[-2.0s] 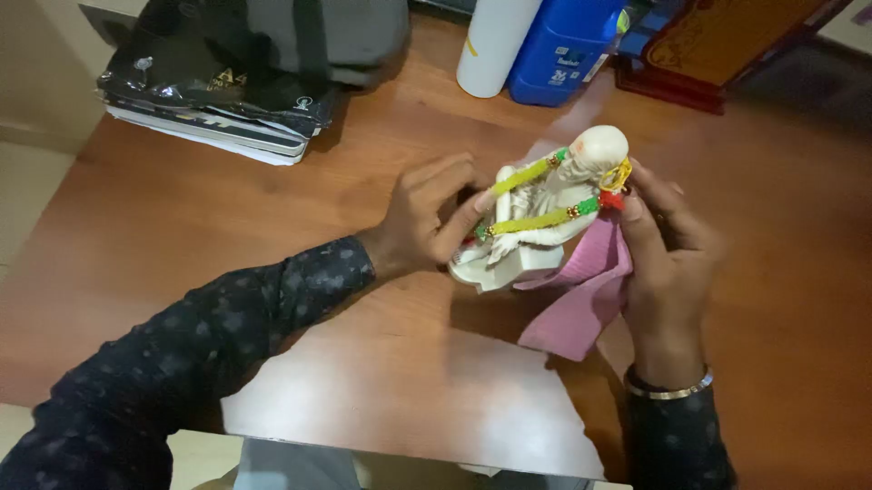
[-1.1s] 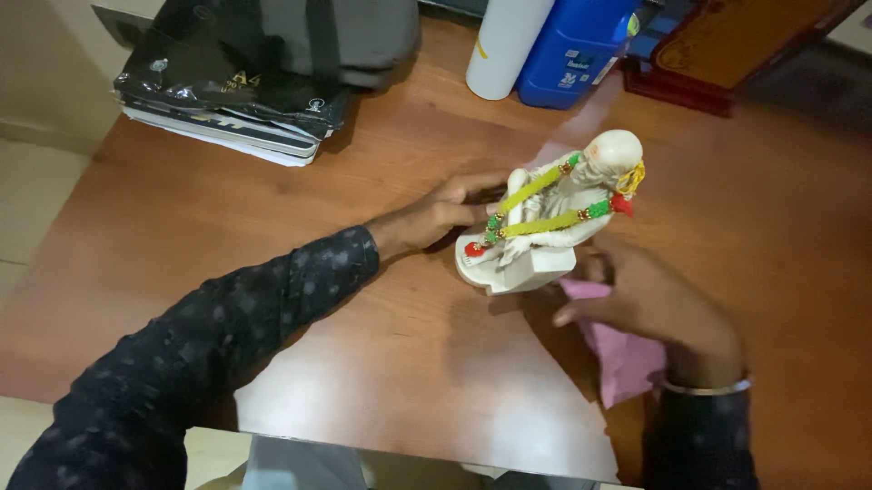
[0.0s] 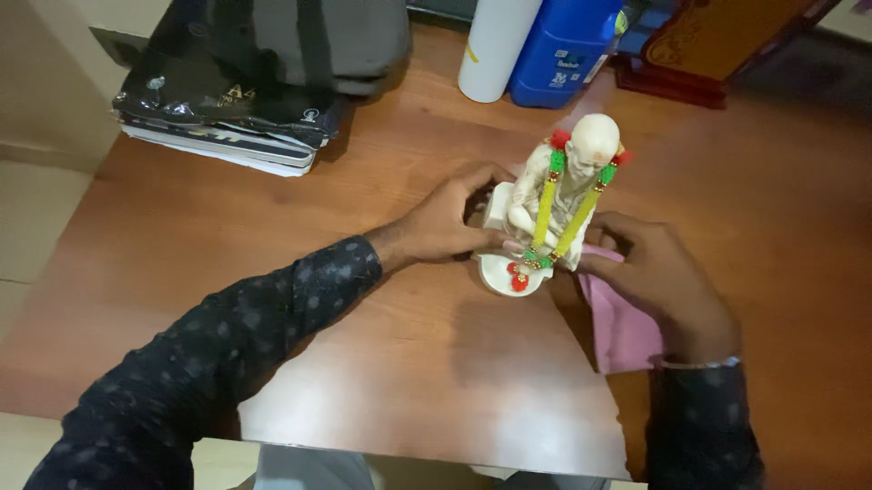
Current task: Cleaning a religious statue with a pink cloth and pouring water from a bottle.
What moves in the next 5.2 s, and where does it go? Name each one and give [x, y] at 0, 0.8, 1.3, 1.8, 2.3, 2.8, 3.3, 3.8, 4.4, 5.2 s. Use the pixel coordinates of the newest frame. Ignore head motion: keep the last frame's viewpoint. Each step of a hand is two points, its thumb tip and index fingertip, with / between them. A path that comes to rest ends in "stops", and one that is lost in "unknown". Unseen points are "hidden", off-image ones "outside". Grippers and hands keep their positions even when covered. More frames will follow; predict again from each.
pink cloth: [620, 321] [576, 293] [561, 303] [559, 305] [576, 289] [561, 298] [570, 302] [599, 273] [599, 273] [714, 114]
yellow, green and red garland: [561, 215] [561, 215] [561, 215] [561, 215] [561, 215] [561, 215] [561, 215] [508, 220] [552, 217] [524, 233]
left hand: [516, 249]/[520, 192] [516, 255]/[530, 199] [520, 247]/[533, 181] [517, 249]/[527, 194] [521, 258]/[533, 194] [515, 251]/[529, 185] [518, 258]/[545, 169] [511, 264]/[539, 195] stops
right hand: [574, 256]/[582, 245] [599, 202]/[563, 188] [620, 206]/[552, 180] [612, 196]/[555, 182] [601, 180]/[550, 166] [572, 221]/[554, 212] [585, 183]/[530, 186] [664, 228]/[614, 119] [678, 141]/[580, 127] [714, 146]/[726, 109]

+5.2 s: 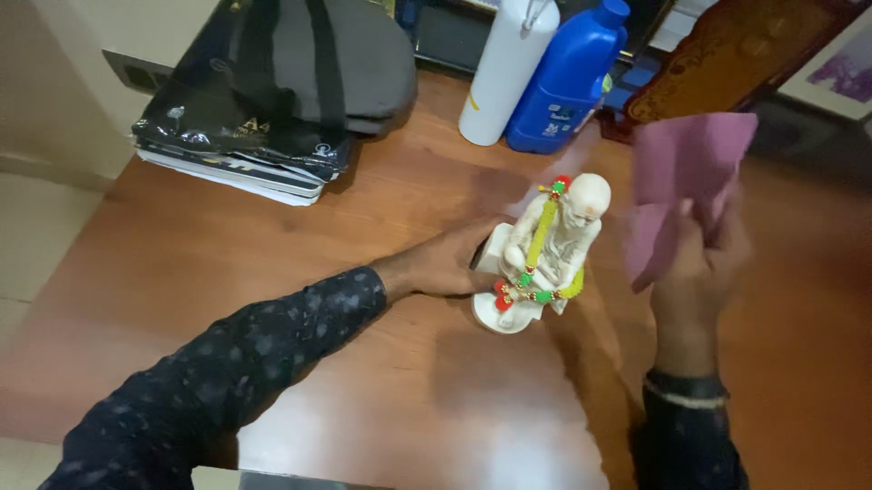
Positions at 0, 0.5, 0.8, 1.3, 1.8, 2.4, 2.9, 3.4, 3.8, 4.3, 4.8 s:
pink cloth: [681, 177] [592, 194] [590, 202] [598, 190] [615, 249] [610, 258] [565, 256] [571, 262] [560, 251] [551, 272] [582, 273]
right hand: [681, 202]/[690, 172] [620, 221]/[598, 172] [608, 225]/[591, 184] [602, 250]/[613, 207] [632, 262]/[623, 240] [610, 261]/[617, 266] [570, 270]/[566, 256] [583, 274]/[588, 243] [580, 283]/[567, 255] [557, 290]/[545, 254] [592, 267]/[575, 265]

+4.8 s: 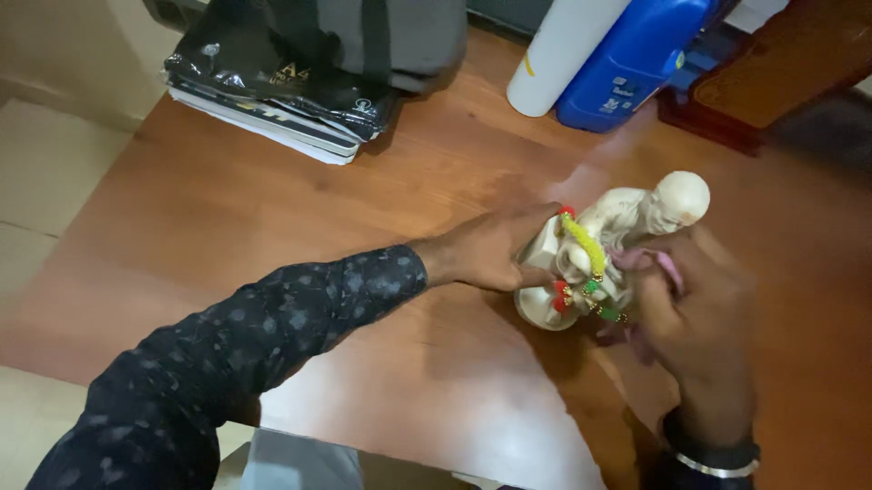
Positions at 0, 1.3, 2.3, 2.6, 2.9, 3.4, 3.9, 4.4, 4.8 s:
pink cloth: [651, 269] [646, 292] [628, 275] [628, 278] [641, 295] [677, 281] [678, 320] [691, 265] [691, 281]
right hand: [652, 262]/[631, 257] [632, 280]/[652, 247] [619, 277]/[628, 259] [645, 285]/[634, 245] [659, 300]/[633, 259] [703, 234]/[707, 223] [654, 308]/[660, 292] [682, 239]/[692, 225] [662, 268]/[668, 261]

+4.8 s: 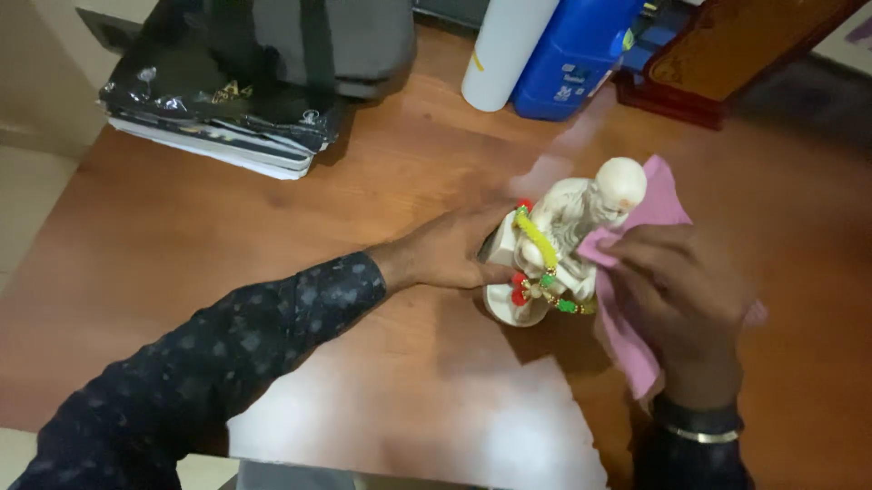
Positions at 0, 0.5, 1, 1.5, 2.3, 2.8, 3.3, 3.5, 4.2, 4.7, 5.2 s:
pink cloth: [638, 265] [594, 260] [584, 319] [594, 328] stops
yellow, green and red garland: [545, 267] [545, 267] [545, 267] [556, 265] [575, 261] [588, 249] [589, 254] [590, 258] [595, 256] [599, 243] [583, 241]
left hand: [520, 282]/[540, 216] [520, 280]/[535, 221] [512, 278]/[530, 217] [512, 270]/[531, 215] [517, 205]/[523, 190] [531, 177]/[556, 154] [555, 205]/[570, 148] [558, 214]/[565, 173] [575, 227]/[589, 170] [568, 264]/[569, 159] [566, 204]/[579, 163]
right hand: [625, 251]/[629, 243] [572, 281]/[582, 248] [591, 274]/[629, 241] [652, 236]/[657, 227] [650, 240]/[651, 225] [662, 243]/[673, 217] [642, 253]/[666, 228] [632, 240]/[670, 188] [621, 247]/[651, 206] [609, 241]/[636, 223] [609, 240]/[627, 217]

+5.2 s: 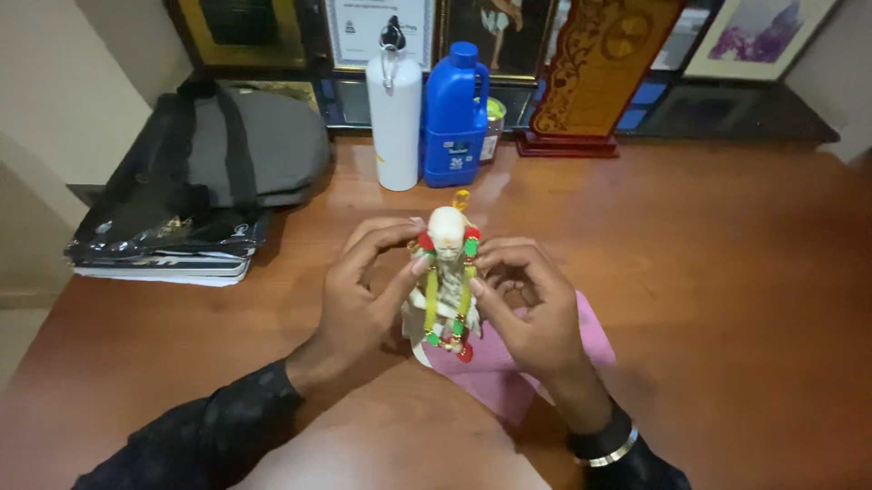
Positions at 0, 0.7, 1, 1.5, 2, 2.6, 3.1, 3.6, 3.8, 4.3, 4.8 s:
pink cloth: [507, 365] [507, 365] [507, 365] [501, 361] [534, 287] [509, 294] [509, 302] [510, 303] [504, 301] [503, 299] [511, 259]
left hand: [422, 265]/[420, 231] [428, 274]/[425, 232] [424, 276]/[427, 229] [405, 310]/[426, 254] [415, 332]/[419, 252] [429, 331]/[422, 317] [445, 335]/[430, 327] [446, 345]/[425, 336] [435, 343]/[413, 329] [419, 329]/[399, 327] [445, 342]/[404, 282]
right hand: [474, 285]/[482, 263] [484, 284]/[499, 226] [494, 282]/[503, 232] [492, 301]/[495, 317] [533, 281]/[541, 274] [502, 281]/[509, 266] [497, 286]/[498, 269] [494, 288]/[496, 273] [490, 279]/[494, 257] [490, 275]/[491, 249] [505, 250]/[513, 232]

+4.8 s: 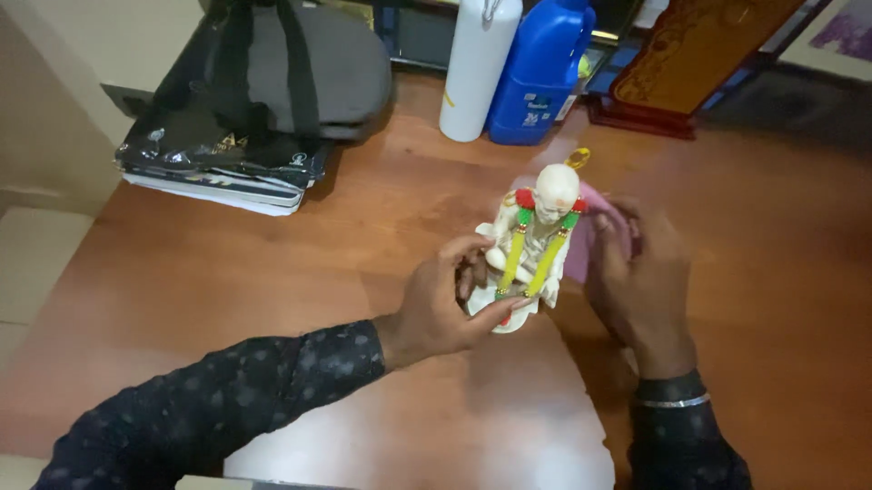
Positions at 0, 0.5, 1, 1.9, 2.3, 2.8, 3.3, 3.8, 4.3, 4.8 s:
pink cloth: [597, 229] [598, 247] [596, 238] [588, 241] [611, 234] [592, 241] [600, 263] [578, 277] [578, 282] [577, 287]
left hand: [519, 306]/[487, 237] [509, 305]/[488, 236] [513, 298]/[487, 233] [510, 297]/[496, 257] [506, 296]/[486, 292] [505, 303]/[479, 314] [495, 302]/[477, 282] [514, 288]/[515, 219] [523, 297]/[522, 231] [501, 266]/[506, 221]
right hand: [597, 218]/[607, 200] [583, 236]/[595, 221] [604, 236]/[619, 224] [574, 244]/[599, 228] [590, 237]/[610, 225] [585, 240]/[590, 227] [612, 251]/[605, 243] [592, 259]/[584, 249] [562, 261]/[567, 260] [565, 264]/[569, 240]

